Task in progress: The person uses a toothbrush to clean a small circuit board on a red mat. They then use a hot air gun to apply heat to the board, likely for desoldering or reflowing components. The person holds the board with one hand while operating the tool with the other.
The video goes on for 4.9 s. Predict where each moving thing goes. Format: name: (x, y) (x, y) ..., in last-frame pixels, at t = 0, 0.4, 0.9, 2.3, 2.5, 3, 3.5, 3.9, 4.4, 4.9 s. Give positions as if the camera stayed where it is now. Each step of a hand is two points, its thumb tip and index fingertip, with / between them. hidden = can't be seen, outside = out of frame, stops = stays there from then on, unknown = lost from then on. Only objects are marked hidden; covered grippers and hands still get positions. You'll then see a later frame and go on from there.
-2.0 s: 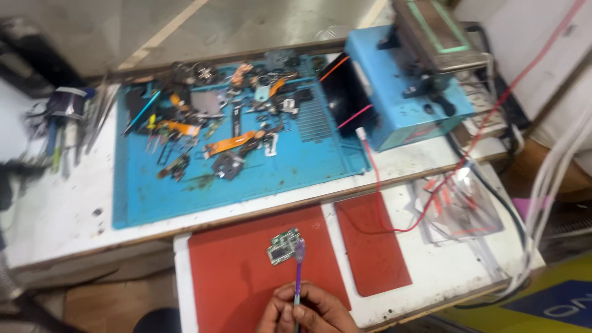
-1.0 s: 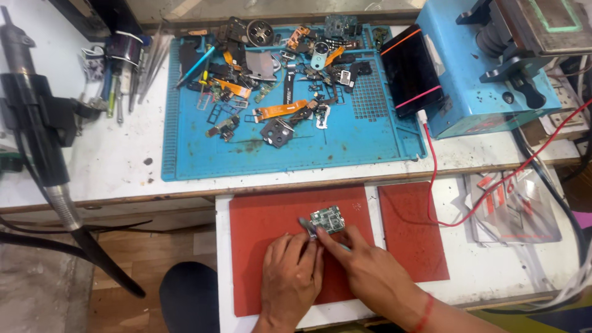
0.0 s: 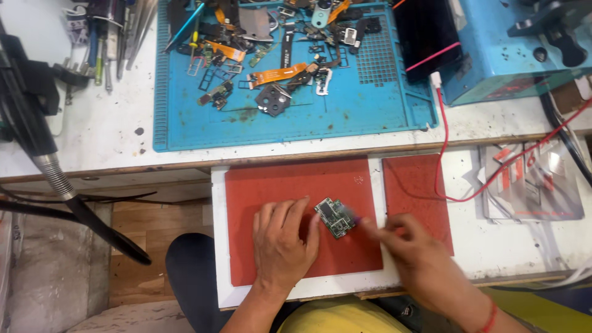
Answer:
purple and green toothbrush: (363, 225) (352, 228) (365, 216) (341, 227) (329, 237) (327, 221) (335, 215) (327, 217) (339, 211) (336, 232)
small green circuit board: (335, 217) (332, 218) (335, 219) (317, 213) (318, 214) (320, 212) (315, 211) stops
left hand: (321, 221)/(308, 196) (330, 234)/(311, 197) (357, 236)/(318, 194) (311, 241)/(288, 200) (310, 240)/(296, 203) (318, 237)/(297, 200) (314, 234)/(295, 199) (311, 233)/(296, 206) (311, 233)/(297, 204) (312, 233)/(299, 201)
right hand: (395, 247)/(364, 216) (372, 239)/(334, 207) (382, 239)/(363, 213) (362, 240)/(329, 214) (362, 252)/(325, 223) (362, 246)/(327, 214) (360, 243)/(325, 211) (353, 242)/(322, 216) (365, 244)/(330, 213) (364, 240)/(331, 211)

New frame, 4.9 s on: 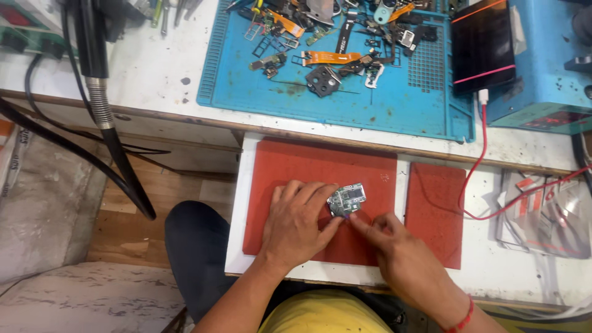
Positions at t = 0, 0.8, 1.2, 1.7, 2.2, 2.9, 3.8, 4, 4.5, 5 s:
purple and green toothbrush: (360, 226) (370, 217) (362, 199) (353, 224) (372, 209) (372, 217) (357, 215) (388, 203) (367, 201) (375, 224)
small green circuit board: (346, 200) (348, 199) (346, 200) (349, 200) (351, 198) (354, 200) (356, 200) (359, 201) (358, 201) (362, 205)
right hand: (387, 239)/(359, 204) (389, 237)/(358, 202) (378, 230)/(351, 200) (380, 231)/(355, 201) (389, 239)/(362, 200) (390, 232)/(359, 203) (380, 240)/(353, 202) (395, 241)/(374, 200) (383, 236)/(365, 197) (393, 239)/(373, 204)

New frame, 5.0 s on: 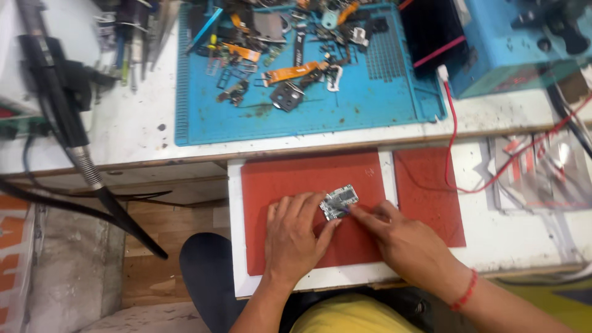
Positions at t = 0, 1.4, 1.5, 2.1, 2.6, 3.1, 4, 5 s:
purple and green toothbrush: (359, 217) (435, 195) stops
small green circuit board: (339, 202) (328, 200) (328, 200) (328, 200) (325, 202) (325, 201) (330, 197) (329, 191)
black hot air gun: (56, 97) (289, 246) (301, 263) (252, 253) (254, 235) (255, 242) (267, 238) (249, 226)
left hand: (335, 223)/(320, 195) (267, 255)/(253, 238) (280, 284)/(269, 257) (290, 238)/(292, 220) (285, 215)/(288, 202) (290, 217)/(290, 202) (293, 213)/(291, 198) (296, 216)/(289, 198)
right hand: (384, 227)/(357, 198) (352, 258)/(362, 220) (340, 261)/(342, 221) (348, 227)/(340, 190) (350, 204)/(336, 179) (347, 204)/(336, 180) (351, 201)/(344, 178) (349, 197)/(341, 173)

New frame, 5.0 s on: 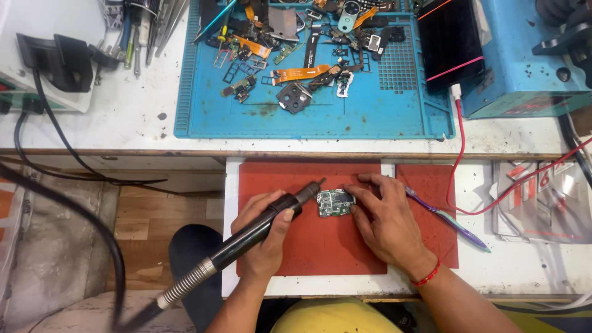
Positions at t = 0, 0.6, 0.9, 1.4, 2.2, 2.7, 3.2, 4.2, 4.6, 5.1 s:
black hot air gun: (254, 230) (267, 248) (258, 237) (251, 231) (269, 243) (259, 238) (258, 235) (260, 240) (261, 243) (262, 246)

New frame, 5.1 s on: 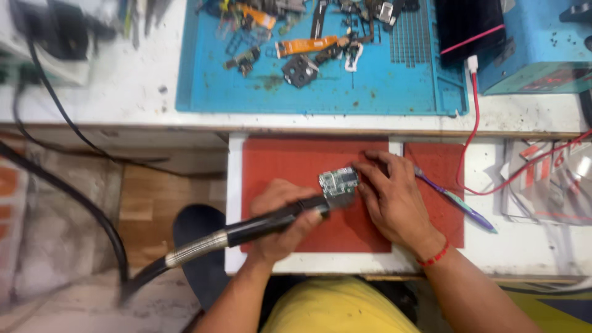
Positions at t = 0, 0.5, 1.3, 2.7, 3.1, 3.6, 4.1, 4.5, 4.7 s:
black hot air gun: (272, 222) (272, 221) (259, 216) (263, 213) (263, 214) (259, 213) (253, 211) (260, 214) (273, 227)
left hand: (312, 204)/(304, 185) (312, 201)/(304, 181) (312, 218)/(306, 194) (314, 211)/(302, 184) (318, 214)/(306, 189) (314, 210)/(302, 185) (306, 200)/(296, 178) (307, 199)/(294, 179) (311, 207)/(299, 184)

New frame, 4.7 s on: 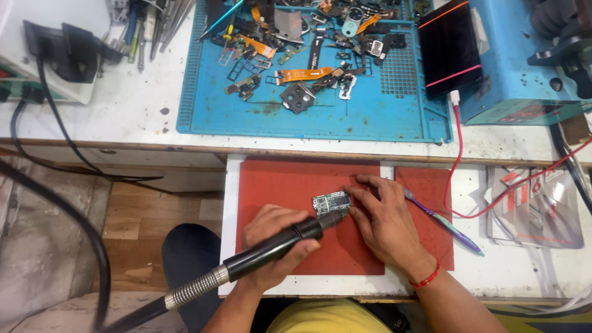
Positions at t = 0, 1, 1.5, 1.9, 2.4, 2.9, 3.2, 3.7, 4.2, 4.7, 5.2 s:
black hot air gun: (270, 250) (270, 249) (269, 249) (268, 244) (267, 247) (271, 249) (262, 240) (261, 232) (262, 233) (262, 234) (269, 244)

